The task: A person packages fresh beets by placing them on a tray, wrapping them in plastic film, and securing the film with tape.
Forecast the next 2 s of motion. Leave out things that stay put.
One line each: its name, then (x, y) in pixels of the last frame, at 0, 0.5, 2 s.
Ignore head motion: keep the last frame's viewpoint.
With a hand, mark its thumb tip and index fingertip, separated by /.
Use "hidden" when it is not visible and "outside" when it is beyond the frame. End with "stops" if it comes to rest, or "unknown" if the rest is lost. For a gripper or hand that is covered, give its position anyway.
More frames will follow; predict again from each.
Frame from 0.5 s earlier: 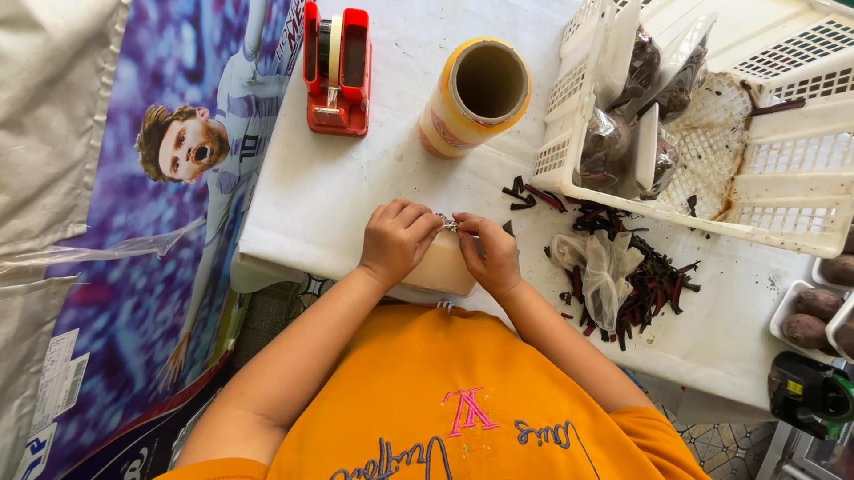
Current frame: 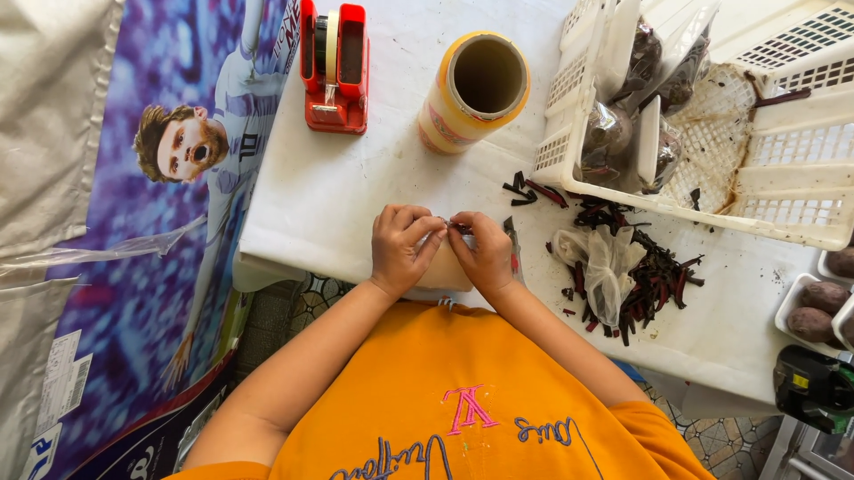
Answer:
left hand: (441, 229)/(442, 230) (437, 242)/(440, 241) (425, 256)/(422, 256)
right hand: (453, 225)/(456, 222) (448, 223)/(453, 217) (438, 255)/(438, 251)

